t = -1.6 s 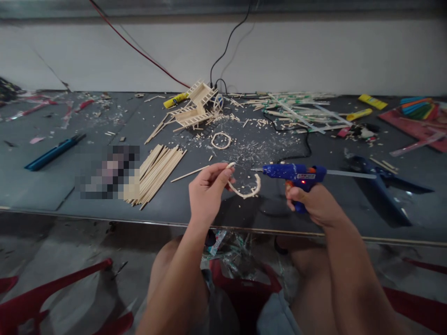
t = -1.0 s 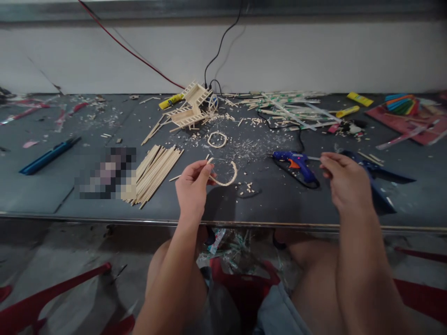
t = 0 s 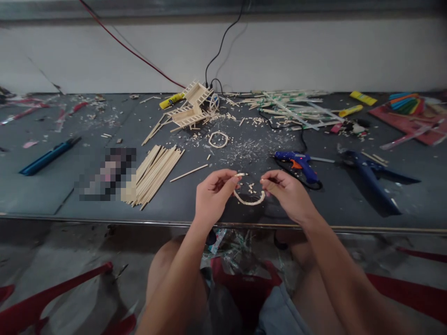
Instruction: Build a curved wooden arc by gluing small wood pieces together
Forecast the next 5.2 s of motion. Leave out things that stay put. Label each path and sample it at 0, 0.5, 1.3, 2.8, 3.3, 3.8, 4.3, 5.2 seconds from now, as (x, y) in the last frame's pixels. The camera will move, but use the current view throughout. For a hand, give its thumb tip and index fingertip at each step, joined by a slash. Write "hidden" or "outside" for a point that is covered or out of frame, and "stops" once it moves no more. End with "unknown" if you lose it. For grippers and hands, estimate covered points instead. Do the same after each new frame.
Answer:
curved wooden arc: (249, 196) (259, 199) (266, 201) (261, 183) (262, 185) (262, 185) (265, 183) (253, 180)
left hand: (239, 179)/(236, 175) (249, 183)/(249, 180) (255, 188)/(255, 185) (252, 184)/(248, 173) (252, 185)/(253, 181) (253, 186)/(250, 174) (259, 189)/(257, 183) (243, 174)/(239, 172)
right hand: (261, 181)/(261, 180) (270, 177)/(269, 178) (266, 185)/(265, 183) (271, 180)/(272, 178) (269, 182)/(269, 180) (271, 181)/(271, 179) (276, 179)/(276, 176) (292, 165)/(293, 164)

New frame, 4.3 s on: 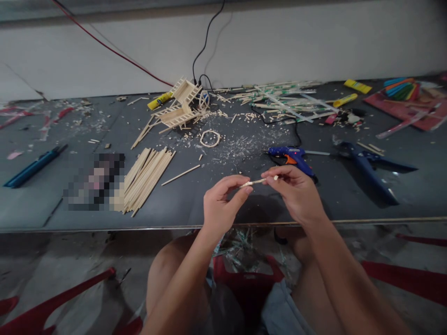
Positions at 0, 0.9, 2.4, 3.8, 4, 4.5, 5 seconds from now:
curved wooden arc: (257, 182) (245, 180) (248, 192) (251, 187) (251, 187) (249, 187) (227, 181)
blue hot glue gun: (291, 155) (291, 155) (303, 158) (293, 175) (293, 176) (302, 170) (299, 166)
left hand: (250, 189)/(249, 183) (234, 174)/(231, 172) (241, 177)/(241, 173) (241, 178)/(241, 176) (242, 178)/(241, 176) (240, 177)/(238, 176) (218, 173)/(216, 170)
right hand: (268, 178)/(269, 174) (285, 162)/(285, 161) (288, 179)/(287, 167) (273, 190)/(282, 190) (273, 191)/(283, 191) (288, 185)/(291, 185) unknown

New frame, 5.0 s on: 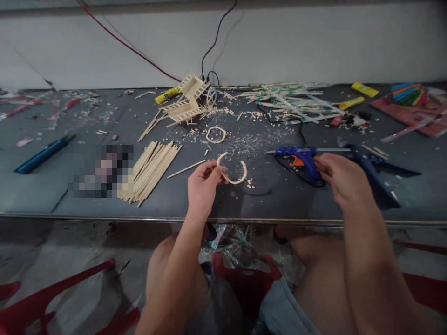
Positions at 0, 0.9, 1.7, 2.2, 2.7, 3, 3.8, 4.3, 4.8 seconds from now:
curved wooden arc: (233, 175) (234, 181) (237, 181) (245, 189) (258, 191) (260, 191) (258, 191) (249, 178) (253, 178)
small wood piece: hidden hidden (257, 173) (272, 171) (267, 173) (263, 172) (261, 171) hidden hidden
left hand: (224, 167)/(221, 165) (224, 171)/(223, 170) (227, 171)/(225, 170) (236, 175)/(234, 170) (246, 181)/(247, 172) (248, 182)/(250, 173) (246, 182)/(248, 173) (240, 173)/(235, 165) (246, 176)/(242, 172)

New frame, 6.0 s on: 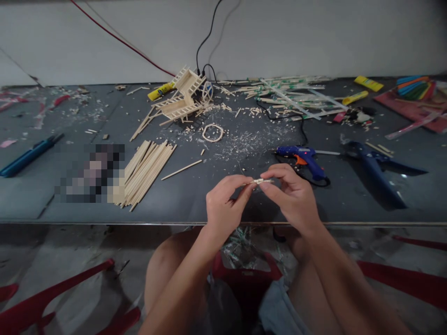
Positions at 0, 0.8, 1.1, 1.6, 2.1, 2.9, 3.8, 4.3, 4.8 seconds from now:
left hand: (253, 186)/(254, 184) (252, 186)/(255, 183) (250, 182)/(250, 180) (238, 173)/(235, 169) (244, 175)/(237, 168) (246, 177)/(240, 169) (242, 175)/(239, 171) (236, 174)/(243, 170) (236, 177)/(242, 168)
right hand: (262, 184)/(260, 179) (261, 185)/(261, 183) (263, 184)/(263, 171) (264, 178)/(263, 173) (271, 174)/(270, 169) (268, 175)/(267, 170) (266, 177)/(266, 171) (274, 173)/(273, 168) (278, 172)/(276, 168)

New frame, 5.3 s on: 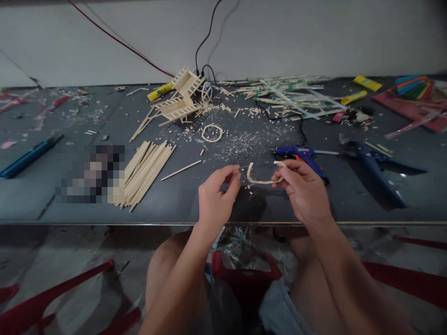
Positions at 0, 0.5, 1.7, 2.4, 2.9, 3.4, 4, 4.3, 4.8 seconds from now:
curved wooden arc: (263, 181) (264, 181) (261, 185) (263, 185) (264, 185) (265, 185) (268, 186) (270, 177) (256, 175)
left hand: (237, 177)/(239, 169) (235, 174)/(234, 174) (251, 179)/(246, 173) (252, 179)/(253, 175) (253, 179)/(254, 173) (247, 178)/(255, 172) (251, 178)/(249, 172) (259, 180)/(258, 174) (247, 176)/(247, 173)
right hand: (281, 169)/(280, 165) (281, 168)/(279, 165) (276, 174)/(273, 172) (278, 174)/(274, 170) (279, 173)/(276, 169) (283, 171)/(281, 167) (284, 171)/(282, 167) (287, 167)/(286, 166) (321, 159)/(316, 155)

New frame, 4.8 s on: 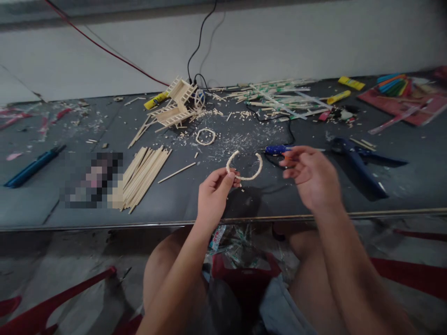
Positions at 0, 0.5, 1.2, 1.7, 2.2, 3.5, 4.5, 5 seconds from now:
curved wooden arc: (244, 173) (236, 179) (243, 185) (246, 189) (241, 180) (242, 181) (219, 176) (216, 177)
blue hot glue gun: (287, 152) (290, 158) (297, 153) (299, 159) (298, 172) (290, 173) (301, 158) (298, 160)
left hand: (235, 174)/(237, 173) (226, 179)/(227, 178) (232, 180)/(234, 178) (236, 180)/(238, 178) (230, 176)/(231, 174) (231, 177)/(231, 175) (208, 173)/(210, 171) (206, 174)/(208, 173)
right hand: (301, 156)/(297, 152) (292, 167)/(294, 163) (289, 173)/(286, 164) (289, 171)/(285, 166) (278, 186)/(282, 185) (267, 187)/(275, 189) (313, 157)/(312, 157) (247, 193)/(246, 188)

